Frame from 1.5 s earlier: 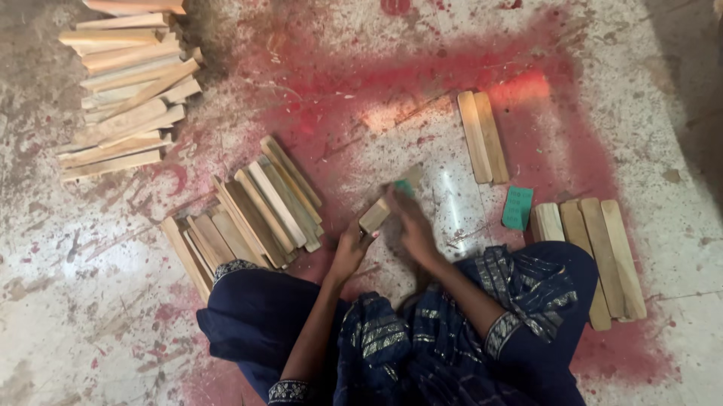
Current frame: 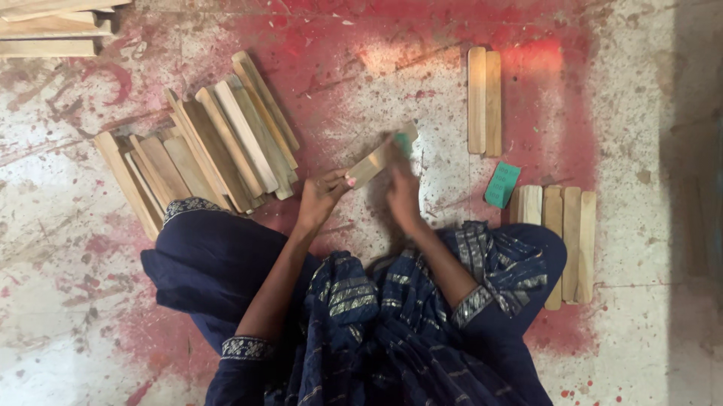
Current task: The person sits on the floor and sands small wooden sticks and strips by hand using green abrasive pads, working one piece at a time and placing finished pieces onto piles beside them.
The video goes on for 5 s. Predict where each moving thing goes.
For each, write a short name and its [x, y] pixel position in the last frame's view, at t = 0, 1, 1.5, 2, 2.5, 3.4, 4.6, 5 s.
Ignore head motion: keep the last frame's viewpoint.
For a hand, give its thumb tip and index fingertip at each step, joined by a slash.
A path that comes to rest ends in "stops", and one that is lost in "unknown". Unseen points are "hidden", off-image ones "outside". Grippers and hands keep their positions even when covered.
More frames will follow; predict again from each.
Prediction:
flat wooden stick: [381, 156] [385, 165] [385, 167] [382, 169] [390, 165] [358, 164] [361, 167] [366, 166]
green-backed sandpaper piece: [402, 144] [420, 146] [388, 158] [394, 152] [426, 148] [379, 156] [400, 156] [408, 149]
left hand: [350, 180]/[351, 173] [354, 190]/[351, 179] [356, 187]/[353, 178] [355, 189]/[352, 178] [353, 188]/[350, 178] [331, 176]/[339, 176] [332, 186]/[336, 182] [337, 189]/[339, 184]
right hand: [390, 176]/[383, 143] [409, 177]/[401, 141] [396, 184]/[378, 158] [402, 188]/[383, 154] [418, 178]/[410, 146] [385, 189]/[365, 164] [385, 172]/[377, 148] [392, 173]/[380, 141]

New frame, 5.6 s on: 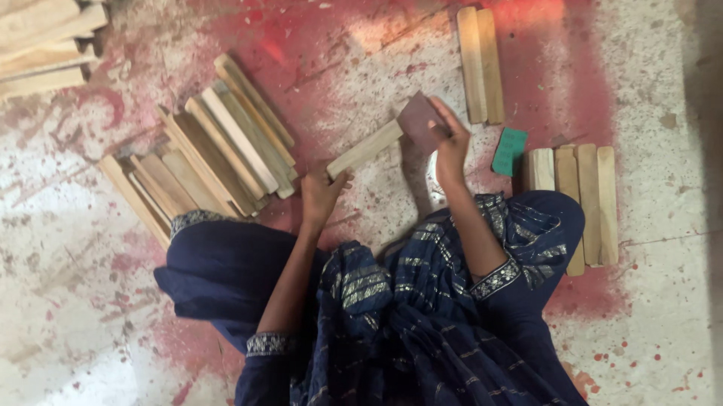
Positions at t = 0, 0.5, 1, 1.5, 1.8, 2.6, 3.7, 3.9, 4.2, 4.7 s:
flat wooden stick: [371, 144] [377, 127] [376, 124] [368, 143] [377, 143] [353, 142] hidden hidden [371, 131] [382, 142]
green-backed sandpaper piece: [420, 122] [410, 149] [420, 148] [391, 138] [394, 144] [408, 152] [409, 126] [411, 124] [386, 126] [396, 157]
left hand: [346, 169]/[343, 166] [326, 153]/[337, 153] [318, 153]/[333, 154] [326, 153]/[352, 159] [363, 168]/[360, 146] [373, 164]/[371, 147] [379, 141]/[377, 126] [381, 140]/[375, 133] [376, 139]/[367, 112] [384, 156]/[375, 121]
right hand: [428, 126]/[434, 100] [423, 138]/[427, 123] [434, 139]/[440, 124] [399, 159]/[387, 132] [401, 155]/[388, 127] [401, 176]/[380, 156] [388, 144]/[372, 136] [394, 141]/[378, 131] [399, 144]/[389, 116] [392, 166]/[396, 141]

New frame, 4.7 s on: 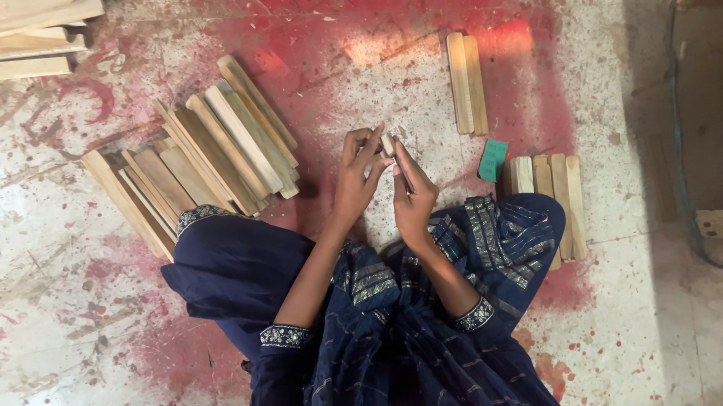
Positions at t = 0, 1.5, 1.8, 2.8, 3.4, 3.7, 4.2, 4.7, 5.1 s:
flat wooden stick: [387, 145] [390, 142] [386, 140] [379, 141] [384, 147] [383, 149] [369, 143] [368, 141] [380, 148]
green-backed sandpaper piece: [400, 160] [400, 166] [397, 166] [392, 165] [394, 167] [396, 172] [381, 171] [380, 172] [391, 166]
left hand: [387, 159]/[382, 125] [386, 157]/[390, 134] [388, 156]/[387, 131] [377, 151]/[377, 123] [380, 155]/[379, 131] [379, 157]/[377, 134] [370, 155]/[372, 131] [367, 152]/[370, 128] [375, 156]/[378, 132]
right hand: [396, 168]/[401, 144] [405, 175]/[404, 143] [403, 177]/[404, 145] [387, 172]/[392, 144] [389, 184]/[395, 147] [390, 179]/[395, 146] [382, 184]/[386, 147] [381, 188]/[382, 150] [389, 187]/[393, 143]

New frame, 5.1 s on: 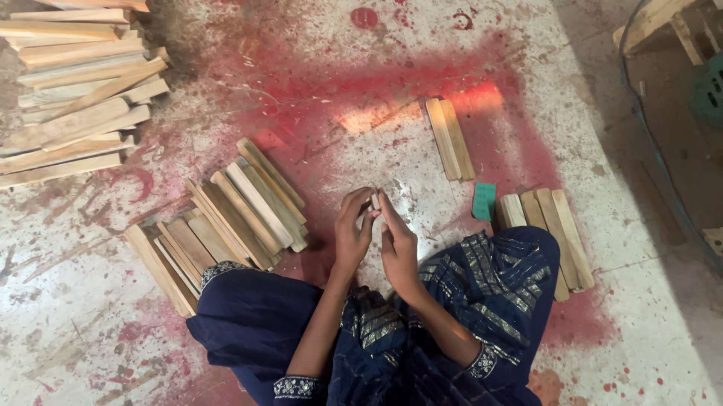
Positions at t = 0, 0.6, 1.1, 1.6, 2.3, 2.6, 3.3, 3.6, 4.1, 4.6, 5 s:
flat wooden stick: [375, 202] [377, 201] [365, 196] [375, 200] [371, 199] [372, 197] [365, 196] [363, 193] [361, 194] [368, 201] [361, 199]
green-backed sandpaper piece: [385, 217] [388, 217] [378, 223] [387, 217] [381, 219] [384, 215] [377, 222] [372, 223] [374, 215] [376, 210] [371, 215]
left hand: [371, 209]/[371, 188] [370, 208]/[369, 187] [365, 207]/[362, 184] [372, 207]/[370, 186] [370, 209]/[368, 188] [372, 207]/[370, 187] [368, 207]/[366, 185] [362, 207]/[362, 183] [361, 205]/[357, 182] [362, 213]/[361, 190] [362, 210]/[357, 188]
right hand: [387, 235]/[384, 196] [384, 231]/[385, 196] [373, 233]/[376, 197] [382, 224]/[381, 197] [375, 227]/[380, 196] [377, 228]/[378, 192] [376, 227]/[376, 194] [369, 227]/[369, 195] [368, 224]/[372, 193] [369, 218]/[372, 190] [363, 222]/[368, 192]

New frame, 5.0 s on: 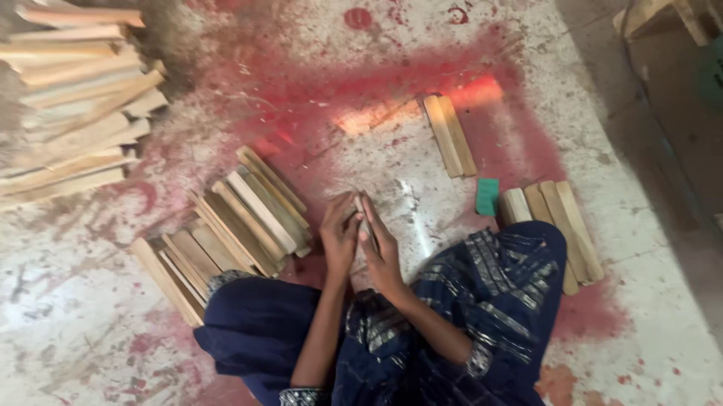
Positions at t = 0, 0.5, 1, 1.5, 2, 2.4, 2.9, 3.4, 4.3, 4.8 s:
green-backed sandpaper piece: [369, 221] [366, 209] [362, 209] [367, 209] [360, 202] [363, 204] [356, 203] [356, 207] [361, 213] [358, 221]
left hand: [361, 216]/[355, 194] [361, 220]/[354, 196] [356, 220]/[352, 200] [356, 221]/[348, 199] [357, 220]/[349, 199] [356, 216]/[347, 198] [358, 214]/[349, 198] [352, 216]/[343, 198] stops
right hand: [362, 228]/[366, 197] [370, 218]/[367, 196] [365, 223]/[363, 194] [369, 212]/[364, 198] [368, 214]/[362, 195] [367, 215]/[360, 195] [365, 222]/[361, 200] [362, 220]/[358, 197] [366, 217]/[357, 197] [353, 226]/[348, 205]

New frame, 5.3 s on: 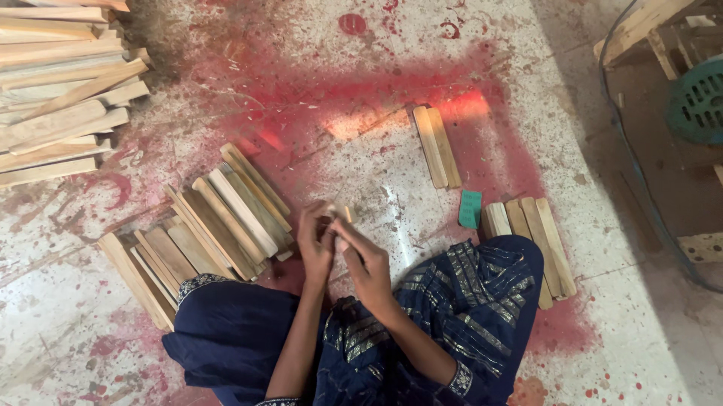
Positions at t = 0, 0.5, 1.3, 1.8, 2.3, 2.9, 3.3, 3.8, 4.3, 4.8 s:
flat wooden stick: [338, 213] [330, 209] [332, 214] [327, 211] [324, 209] [323, 208] [325, 208] [325, 206] [327, 208] [333, 208]
right hand: [345, 240]/[340, 217] [344, 242]/[340, 216] [343, 240]/[339, 216] [338, 242]/[331, 218] [332, 241]/[329, 214] stops

